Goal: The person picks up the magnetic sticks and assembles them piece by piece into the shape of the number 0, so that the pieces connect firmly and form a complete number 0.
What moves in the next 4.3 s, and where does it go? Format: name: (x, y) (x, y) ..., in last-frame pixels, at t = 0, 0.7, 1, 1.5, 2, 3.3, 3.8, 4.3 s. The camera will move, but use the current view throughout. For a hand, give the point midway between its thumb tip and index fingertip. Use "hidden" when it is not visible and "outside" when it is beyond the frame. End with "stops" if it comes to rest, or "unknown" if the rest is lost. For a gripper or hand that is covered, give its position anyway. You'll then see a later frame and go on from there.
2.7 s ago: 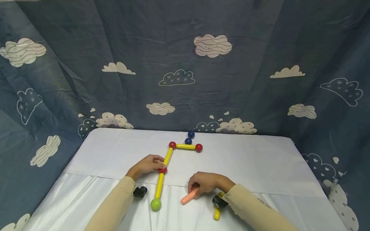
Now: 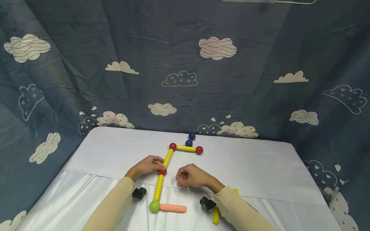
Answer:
blue magnetic ball: (192, 137) (192, 137) (192, 137) (193, 137) (193, 136) (195, 136) (200, 148) (202, 177)
left hand: (171, 164) (171, 164) (171, 164) (171, 162) (162, 183) (164, 203) stops
right hand: (183, 182) (196, 134) (196, 135) (197, 136) (197, 136) (198, 135) (203, 148) (205, 179)

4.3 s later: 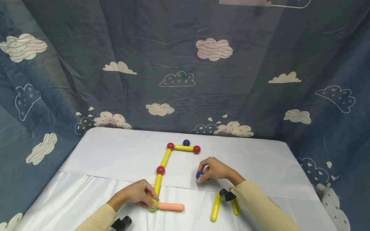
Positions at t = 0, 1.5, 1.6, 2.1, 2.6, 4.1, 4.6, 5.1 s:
blue magnetic ball: (200, 176) (189, 205) stops
yellow magnetic stick: (216, 207) (216, 207) (216, 207) (216, 207) (216, 207) (200, 182) (193, 183) (192, 186)
right hand: (203, 177) (194, 206) (194, 205) (203, 202) (218, 207) (202, 175) (195, 176) (195, 179)

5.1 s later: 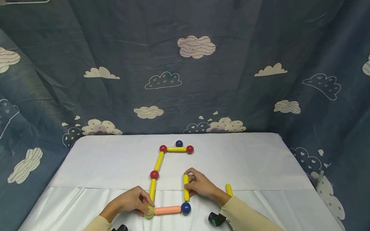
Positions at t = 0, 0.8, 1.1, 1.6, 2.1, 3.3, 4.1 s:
left hand: (159, 208) (159, 208) (159, 208) (159, 208) (158, 208) (177, 202) (195, 206)
right hand: (189, 179) (188, 180) (190, 171) (189, 145) (184, 141) stops

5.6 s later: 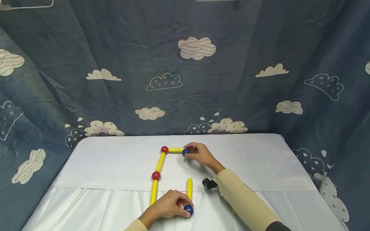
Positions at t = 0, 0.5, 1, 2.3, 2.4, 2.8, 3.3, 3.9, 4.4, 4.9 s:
blue magnetic ball: (186, 152) (191, 169) (191, 175) stops
yellow magnetic stick: (234, 210) hidden hidden (232, 199) (232, 199) (228, 193) (215, 179) (199, 165) (193, 161) (191, 161)
right hand: (190, 151) (194, 167) (194, 172) (231, 188) (231, 190) (229, 184) (216, 170) (202, 157) (197, 155) (196, 155)

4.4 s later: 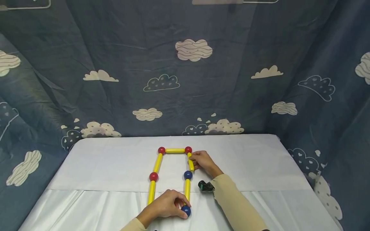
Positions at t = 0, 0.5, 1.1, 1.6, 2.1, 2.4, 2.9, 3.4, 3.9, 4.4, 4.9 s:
left hand: (195, 210) (194, 210) (194, 210) (179, 194) (157, 191) stops

